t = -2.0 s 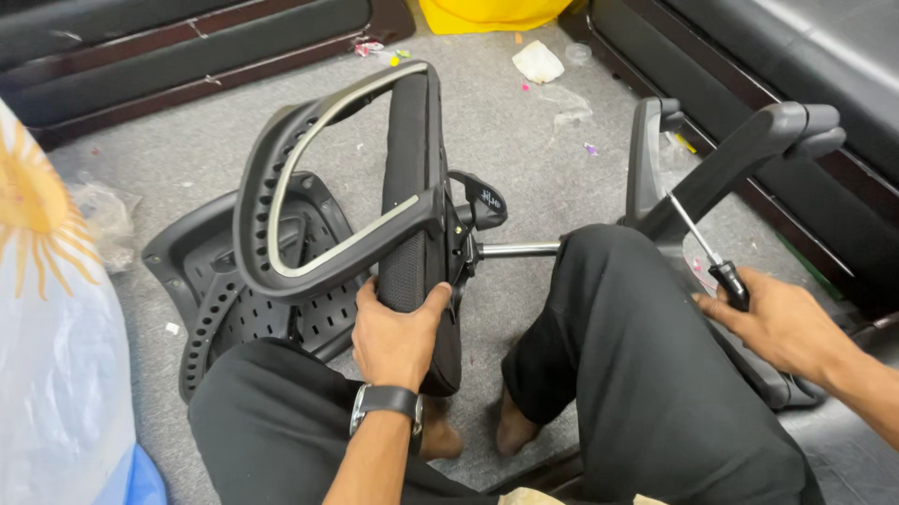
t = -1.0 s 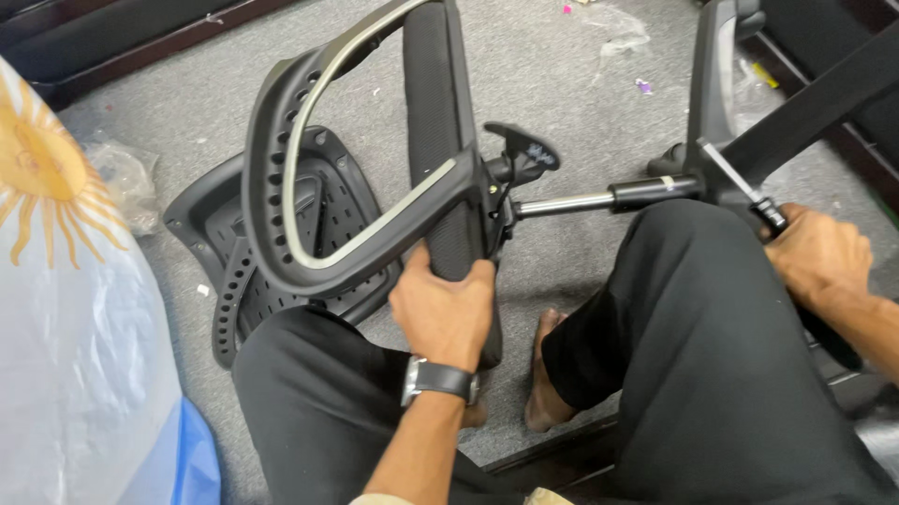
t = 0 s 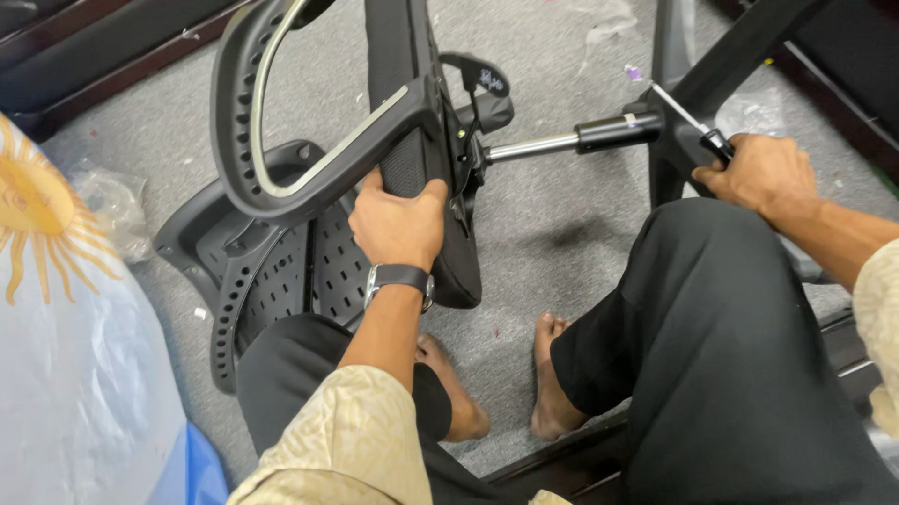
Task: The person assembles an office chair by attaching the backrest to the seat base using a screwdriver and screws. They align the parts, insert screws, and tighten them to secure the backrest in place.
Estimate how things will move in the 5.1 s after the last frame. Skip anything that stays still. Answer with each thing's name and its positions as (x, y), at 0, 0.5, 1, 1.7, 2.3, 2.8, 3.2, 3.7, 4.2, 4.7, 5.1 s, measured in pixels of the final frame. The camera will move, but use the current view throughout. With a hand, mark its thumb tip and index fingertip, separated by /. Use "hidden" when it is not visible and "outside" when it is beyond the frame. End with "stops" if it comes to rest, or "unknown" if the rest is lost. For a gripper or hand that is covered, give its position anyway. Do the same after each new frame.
black office chair seat with wheeled base: (464, 157) (463, 163) (461, 163) (461, 160) (451, 161) (464, 171) (461, 161) (460, 143) (461, 154) (467, 191) (472, 164)
black-handled screwdriver: (709, 137) (835, 98) (839, 226) (832, 100) (678, 214) (678, 205) (741, 244) (709, 267) (766, 217) (815, 196) (820, 146)
left hand: (433, 185)/(375, 168) (445, 206)/(359, 201) (463, 240)/(397, 244) (452, 235)/(391, 244) (443, 259)/(395, 262) (438, 259)/(402, 267) (422, 206)/(372, 216) (426, 145)/(353, 148) (424, 189)/(375, 199) (432, 206)/(385, 222) (423, 120)/(374, 126)
right hand: (697, 175)/(723, 174) (791, 151)/(833, 167) (802, 234)/(790, 261) (781, 146)/(783, 175) (654, 233)/(654, 212) (680, 227)/(682, 200) (724, 284)/(754, 255) (713, 309)/(740, 252) (770, 270)/(764, 171) (865, 261)/(803, 160) (867, 216)/(820, 136)

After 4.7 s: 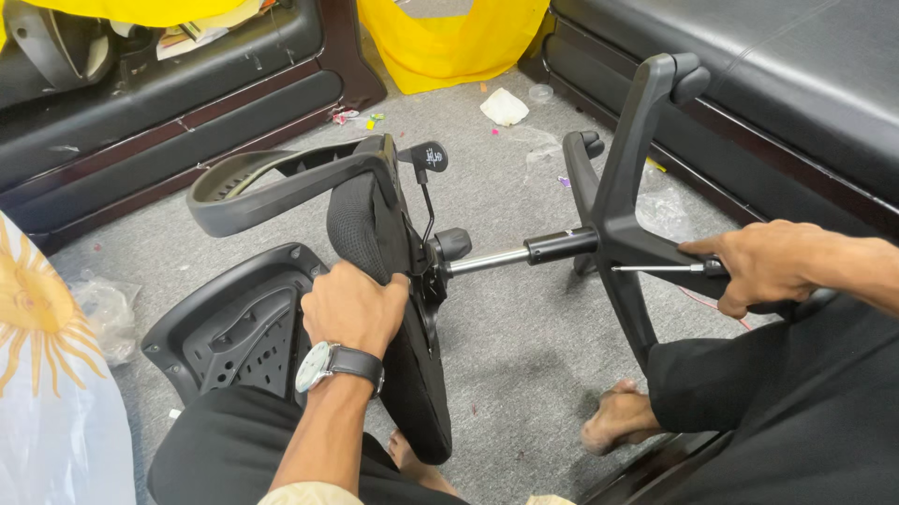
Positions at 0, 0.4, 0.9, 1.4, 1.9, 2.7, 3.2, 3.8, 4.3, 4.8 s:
black office chair seat with wheeled base: (430, 269) (433, 249) (422, 229) (424, 239) (432, 265) (419, 248) (417, 252) (420, 245) (434, 242) (442, 240)
black-handled screwdriver: (700, 267) (693, 229) (677, 186) (688, 195) (702, 211) (658, 159) (648, 162) (649, 248) (672, 259) (644, 304)
left hand: (400, 279)/(362, 295) (393, 216)/(357, 222) (406, 273)/(340, 259) (398, 259)/(359, 262) (410, 281)/(373, 285) (385, 221)/(347, 224) (386, 213)/(342, 214) (404, 211)/(350, 207) (444, 278)/(358, 245) (470, 340)/(392, 335)
right hand: (743, 313)/(688, 241) (734, 279)/(694, 223) (709, 240)/(685, 195) (718, 249)/(695, 200) (742, 260)/(708, 211) (685, 200)/(667, 164) (677, 181)/(645, 146) (639, 264)/(653, 251) (661, 289)/(683, 253) (630, 314)/(656, 330)

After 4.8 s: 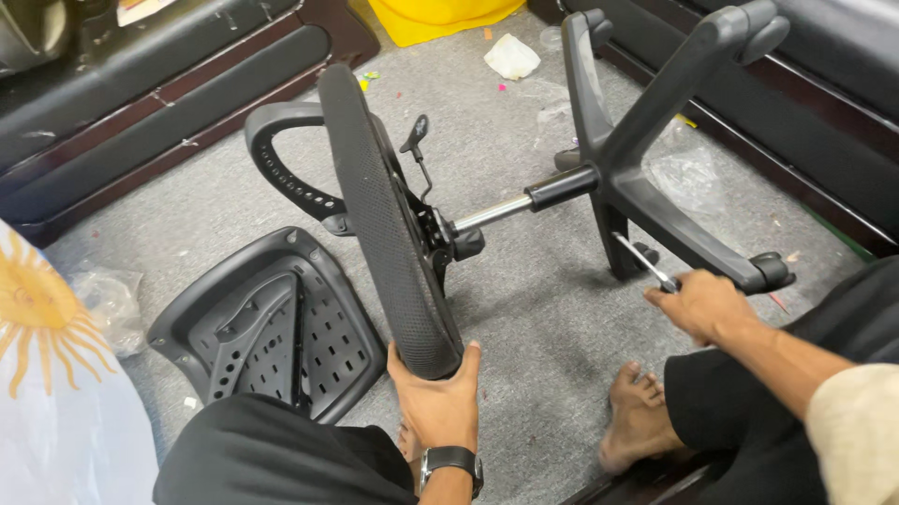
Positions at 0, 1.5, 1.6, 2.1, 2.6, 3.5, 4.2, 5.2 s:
black office chair seat with wheeled base: (435, 231) (434, 217) (433, 216) (446, 235) (450, 224) (439, 210) (440, 252) (451, 242)
black-handled screwdriver: (663, 279) (687, 222) (689, 224) (696, 232) (698, 231) (651, 226) (665, 236) (683, 238)
left hand: (474, 341)/(390, 339) (445, 299)/(421, 300) (444, 291)/(420, 294) (454, 270)/(419, 270) (445, 209)/(399, 219) (437, 246)/(357, 201) (437, 261)/(383, 235) (425, 209)/(374, 192)
right hand: (648, 292)/(677, 307) (672, 262)/(704, 253) (672, 262)/(704, 257) (680, 271)/(714, 262) (683, 273)/(717, 266) (661, 252)/(687, 229) (680, 256)/(686, 238) (685, 270)/(709, 247)

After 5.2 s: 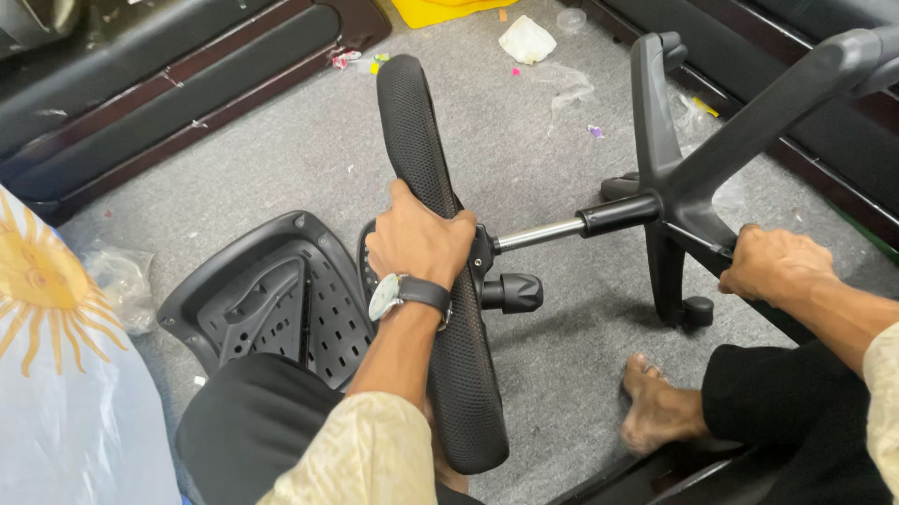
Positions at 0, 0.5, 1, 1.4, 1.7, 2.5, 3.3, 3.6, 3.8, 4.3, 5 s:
black office chair seat with wheeled base: (480, 248) (476, 243) (469, 234) (470, 235) (472, 237) (476, 232) (478, 248) (483, 248) (485, 246) (492, 247) (492, 235)
black-handled screwdriver: (722, 250) (734, 220) (721, 238) (719, 240) (724, 240) (557, 207) (582, 266) (578, 259) (558, 265) (551, 268) (550, 255)
left hand: (463, 217)/(406, 196) (451, 206)/(403, 192) (435, 172)/(388, 159) (440, 175)/(364, 142) (433, 182)/(361, 170) (477, 269)/(386, 213) (468, 273)/(375, 226) (467, 281)/(378, 230) (476, 277)/(380, 231) (489, 285)/(387, 233) (490, 275)/(393, 233)
right hand: (724, 284)/(749, 261) (732, 264)/(763, 248) (715, 275)/(748, 260) (712, 275)/(746, 250) (713, 274)/(747, 256) (547, 237)/(565, 227) (568, 281)/(577, 258) (565, 275)/(573, 262) (544, 280)/(556, 258) (539, 284)/(540, 282) (517, 270)/(524, 275)

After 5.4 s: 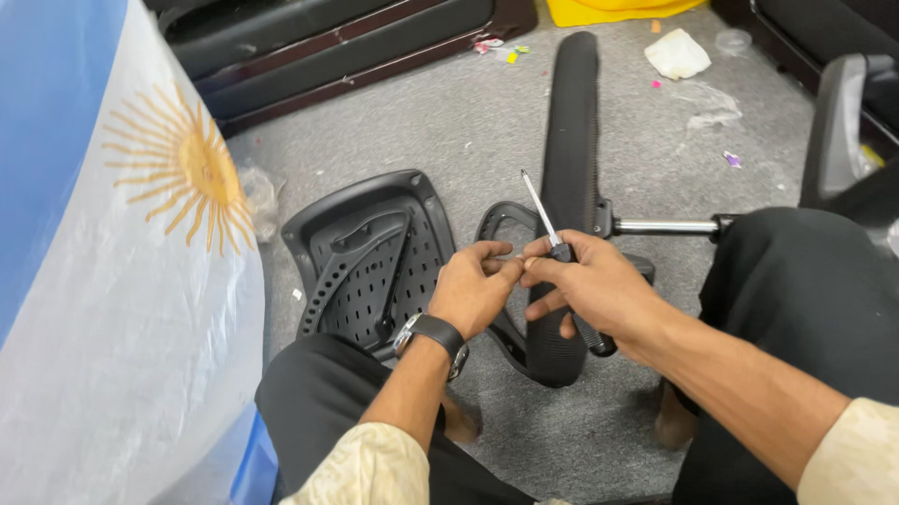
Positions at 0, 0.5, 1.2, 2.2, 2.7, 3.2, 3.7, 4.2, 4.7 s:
black-handled screwdriver: (558, 247) (434, 259) (453, 284) (420, 227) (520, 185) (633, 224) (671, 224) (642, 217) (664, 159)
black loop armrest with silver trim: (337, 269) (337, 269) (318, 239) (363, 227) (388, 163) (412, 215) (433, 208) (426, 212) (404, 192)
left hand: (518, 261)/(504, 246) (424, 270)/(413, 264) (393, 300)/(369, 290) (329, 204)/(310, 209) (383, 175)/(339, 158) (603, 341)/(536, 291) (488, 278)/(432, 256) (438, 292)/(415, 307) (419, 247)/(434, 290)
right hand: (528, 258)/(527, 259) (417, 272)/(420, 278) (438, 289)/(440, 300) (385, 199)/(402, 216) (524, 98)/(482, 157) (569, 213)/(570, 239) (618, 239)/(606, 215) (587, 238)/(584, 218) (643, 160)/(599, 179)

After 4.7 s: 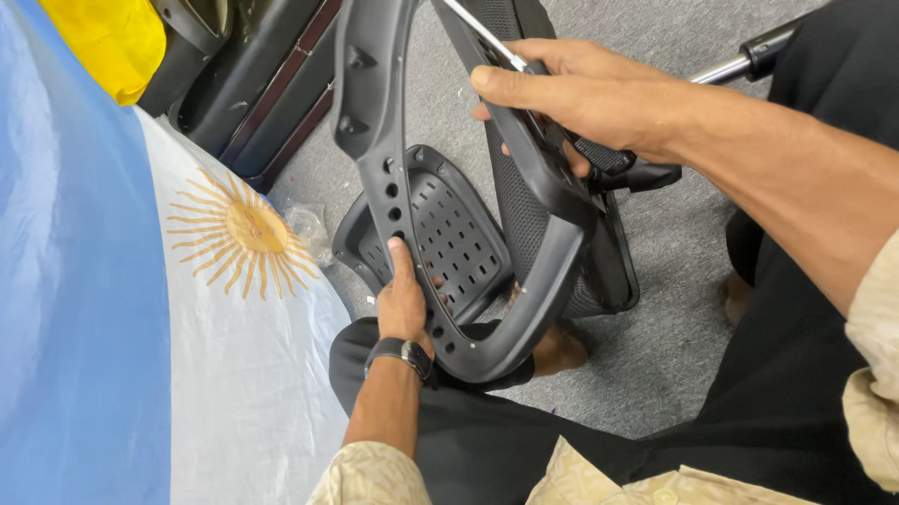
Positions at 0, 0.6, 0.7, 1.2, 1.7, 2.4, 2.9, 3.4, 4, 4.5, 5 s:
black-handled screwdriver: (523, 66) (601, 101) (617, 86) (607, 78) (613, 73) (650, 89) (574, 91) (592, 148) (554, 159) (558, 160) (559, 173)
black loop armrest with silver trim: (391, 189) (363, 155) (344, 146) (277, 127) (285, 127) (331, 140) (363, 237) (398, 251) (412, 258) (410, 260) (403, 257)
left hand: (394, 239)/(436, 266) (349, 213)/(382, 247) (325, 201)/(360, 238) (283, 179)/(328, 216) (290, 178)/(335, 203) (175, 188)/(247, 149) (247, 161)/(289, 145) (329, 172)/(347, 167) (369, 220)/(353, 224) (387, 228)/(369, 228) (389, 240)/(359, 230)
right hand: (490, 85)/(488, 111) (557, 48)/(514, 66) (582, 10)/(517, 36) (556, 24)/(529, 62) outside/(550, 61) outside/(477, 73) (524, 157)/(523, 89) (542, 187)/(560, 115) (518, 193)/(532, 134) (518, 192)/(542, 133) (509, 185)/(533, 138)

